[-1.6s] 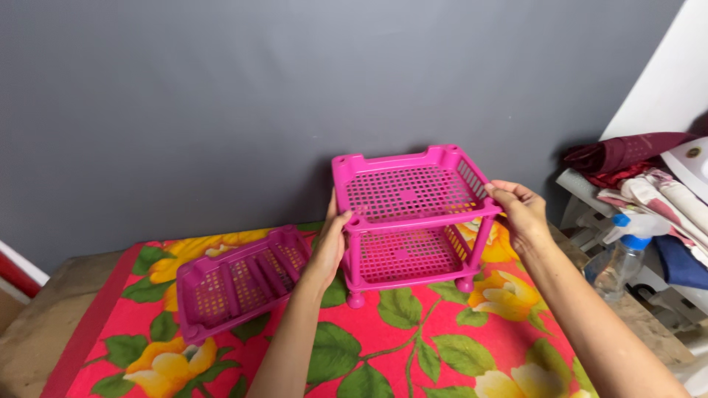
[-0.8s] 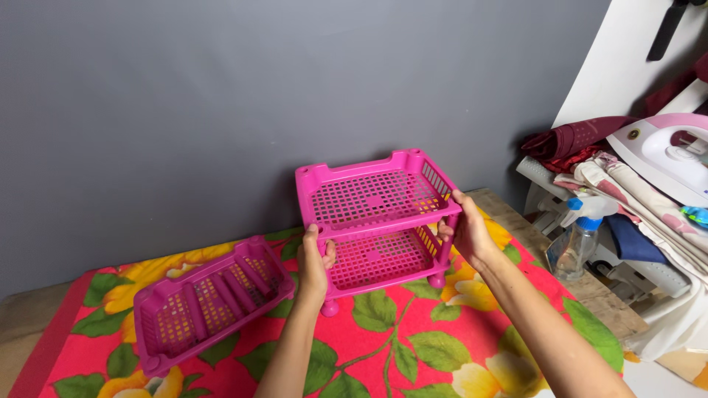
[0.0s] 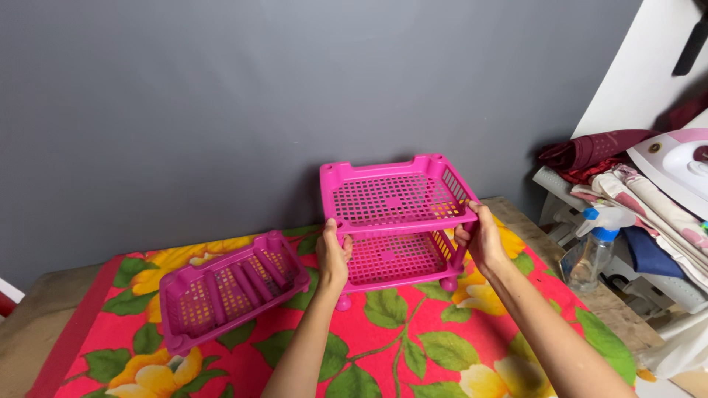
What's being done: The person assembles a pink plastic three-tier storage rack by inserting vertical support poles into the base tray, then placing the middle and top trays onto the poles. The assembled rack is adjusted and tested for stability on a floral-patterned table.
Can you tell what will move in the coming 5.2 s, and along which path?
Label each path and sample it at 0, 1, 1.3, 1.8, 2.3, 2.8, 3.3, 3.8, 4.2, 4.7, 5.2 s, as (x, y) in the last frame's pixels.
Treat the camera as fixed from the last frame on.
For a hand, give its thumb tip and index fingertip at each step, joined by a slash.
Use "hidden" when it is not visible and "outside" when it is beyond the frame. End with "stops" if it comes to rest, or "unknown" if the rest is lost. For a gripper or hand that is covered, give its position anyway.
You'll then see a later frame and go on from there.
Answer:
pink two-tier rack: (393, 229) (393, 205) (398, 226) (400, 237) (399, 238) (404, 235) (388, 251) (390, 244) (393, 236) stops
left hand: (330, 220)/(346, 245) (379, 223)/(365, 211) (371, 223)/(370, 215) (356, 222)/(365, 222) (353, 225)/(362, 224) (355, 229)/(361, 231) (308, 213)/(318, 226) (341, 248)/(333, 232) (321, 218)/(337, 218) (311, 215)/(320, 214) (473, 250)/(459, 228)
right hand: (475, 201)/(465, 216) (452, 223)/(453, 225) (425, 259)/(415, 253) (501, 203)/(475, 219) (475, 213)/(468, 229) (484, 230)/(455, 241) (486, 188)/(458, 198) (494, 194)/(454, 202) (492, 186)/(462, 213) (474, 198)/(466, 212) (473, 201)/(468, 206)

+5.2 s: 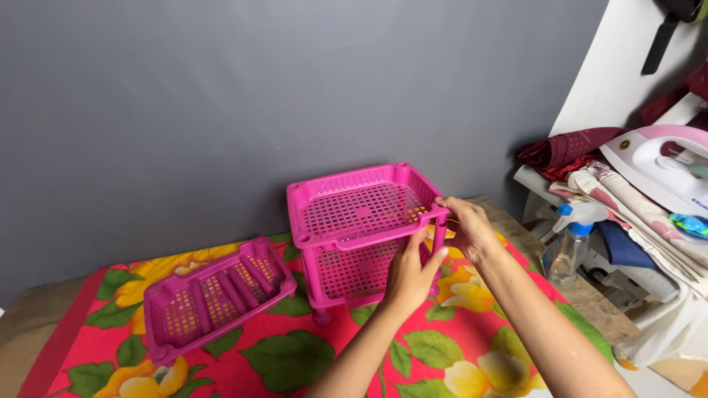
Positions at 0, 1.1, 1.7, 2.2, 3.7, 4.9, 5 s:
pink two-tier rack: (365, 238) (362, 240) (354, 246) (355, 248) (362, 242) (355, 247) (355, 247)
left hand: (442, 247)/(429, 226) (296, 231)/(285, 229) (274, 221)/(295, 238) (267, 203)/(283, 210) (292, 227)/(307, 233) (223, 286)/(198, 276) (217, 281)/(188, 266)
right hand: (443, 200)/(440, 205) (441, 206)/(436, 232) (469, 211)/(439, 230) (453, 188)/(419, 206) (432, 206)/(429, 197) (436, 209)/(434, 201) (434, 206)/(435, 197)

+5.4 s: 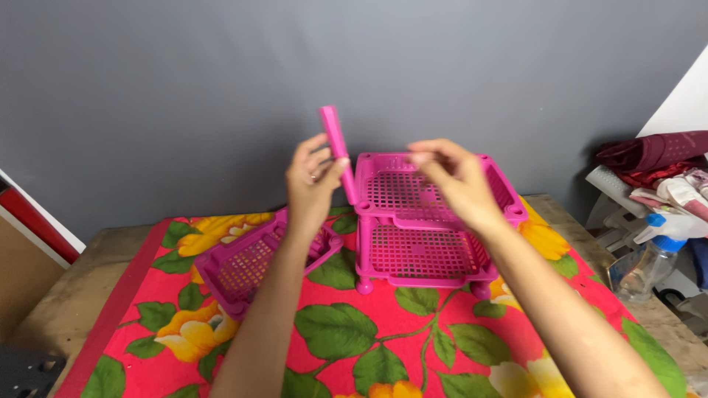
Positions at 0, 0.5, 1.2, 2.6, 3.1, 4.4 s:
pink support pole: (337, 155) (367, 161) (360, 167) (369, 171) stops
pink support pole: (283, 253) (283, 253) (283, 253) (277, 252) (335, 119) (535, 171)
left hand: (342, 164)/(325, 140) (350, 175)/(356, 165) (358, 218)/(359, 185) (297, 260)/(278, 264) (330, 163)/(331, 143) (458, 230)/(462, 220)
right hand: (419, 162)/(412, 152) (368, 184)/(359, 167) (364, 193)/(359, 182) (379, 187)/(392, 156) (411, 145)/(402, 128) (525, 186)/(542, 182)

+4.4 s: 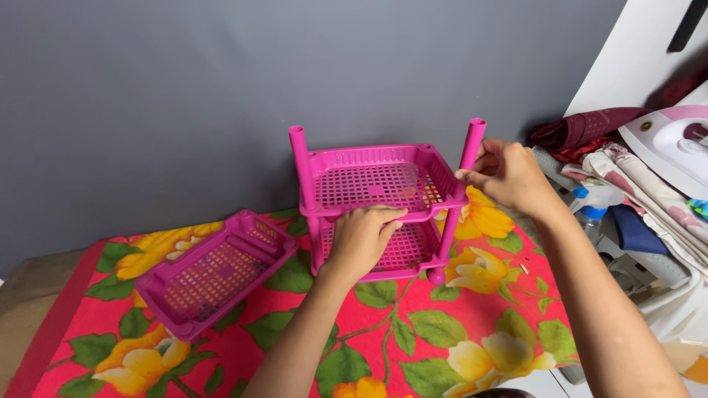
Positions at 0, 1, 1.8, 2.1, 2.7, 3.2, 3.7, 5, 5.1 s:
pink support pole: (250, 250) hidden (202, 201) (246, 137) (525, 48) (447, 115) (437, 112) (432, 116) (432, 116)
left hand: (399, 223)/(403, 213) (245, 250)/(249, 241) (192, 218)/(185, 208) (197, 174)/(194, 160) (391, 206)/(392, 184) (402, 219)/(403, 212) (401, 218)/(401, 210) (368, 226)/(373, 209) (314, 228)/(320, 217)
right hand: (459, 174)/(475, 169) (446, 152)/(462, 129) (391, 166)/(395, 161) (334, 166)/(317, 156) (506, 50)/(501, 55) (438, 124)/(440, 119) (431, 123)/(436, 121) (570, 44)/(560, 52) (557, 40)/(554, 35)

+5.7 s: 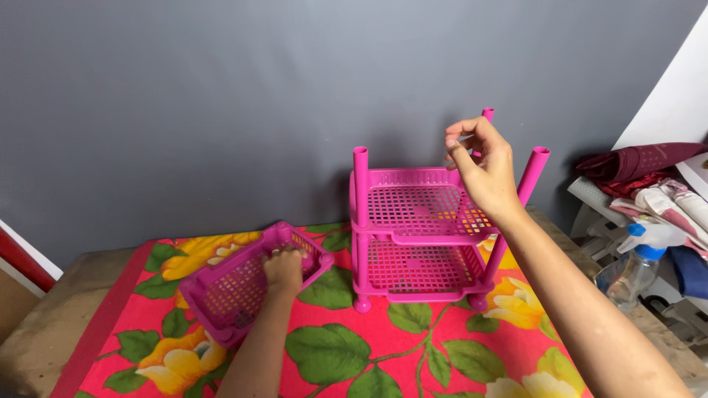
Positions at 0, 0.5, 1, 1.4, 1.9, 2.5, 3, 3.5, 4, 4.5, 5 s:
pink perforated tray: (256, 282) (256, 282) (256, 282) (256, 282) (256, 282) (256, 282) (256, 282) (246, 284) (213, 205) (343, 40) (449, 90)
pink support pole: (291, 258) (328, 138) (380, 130) (366, 137) (358, 140) stops
left hand: (296, 258)/(300, 253) (311, 137)/(303, 123) (349, 163)/(345, 154) (356, 185)/(365, 182) (354, 188)/(359, 181) (353, 188)/(361, 184) (250, 241)/(233, 228) (193, 308)/(182, 303) (127, 234)/(109, 215) (210, 60)/(226, 38) (364, 110)/(368, 93)
right hand: (449, 141)/(449, 134) (391, 159)/(381, 146) (371, 151)/(375, 148) (366, 155)/(366, 147) (356, 164)/(360, 156) (352, 162)/(361, 157) (404, 122)/(412, 113) (274, 257)/(270, 238) (286, 201)/(283, 183) (464, 51)/(453, 41) (560, 107)/(553, 91)

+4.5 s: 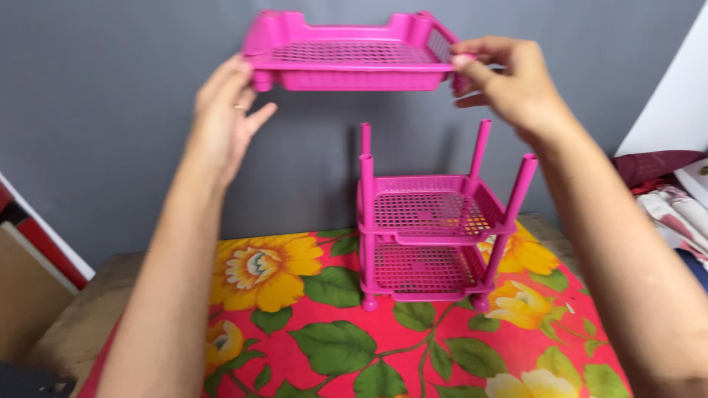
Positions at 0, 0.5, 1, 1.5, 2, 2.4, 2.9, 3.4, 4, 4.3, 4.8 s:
pink perforated tray: (354, 52) (451, 95) (445, 106) (446, 105) (446, 105) (451, 89) (454, 99) (437, 48) (451, 53) (451, 109) (444, 108)
left hand: (242, 69)/(254, 50) (372, 113)/(375, 98) (365, 117)/(364, 109) (364, 117)/(363, 108) (362, 119)/(361, 110) (365, 120)/(364, 105) (366, 81)/(388, 95) (447, 97)/(406, 76) (398, 108)/(382, 100) (332, 67)/(346, 79) (353, 107)/(354, 101)
right hand: (459, 60)/(450, 52) (549, 110)/(543, 96) (547, 111)/(534, 102) (549, 109)/(536, 100) (550, 107)/(539, 97) (556, 91)/(553, 87) (576, 64)/(566, 58) (528, 77)/(533, 98) (548, 84)/(542, 83) (544, 94)/(534, 86) (551, 88)/(535, 80)

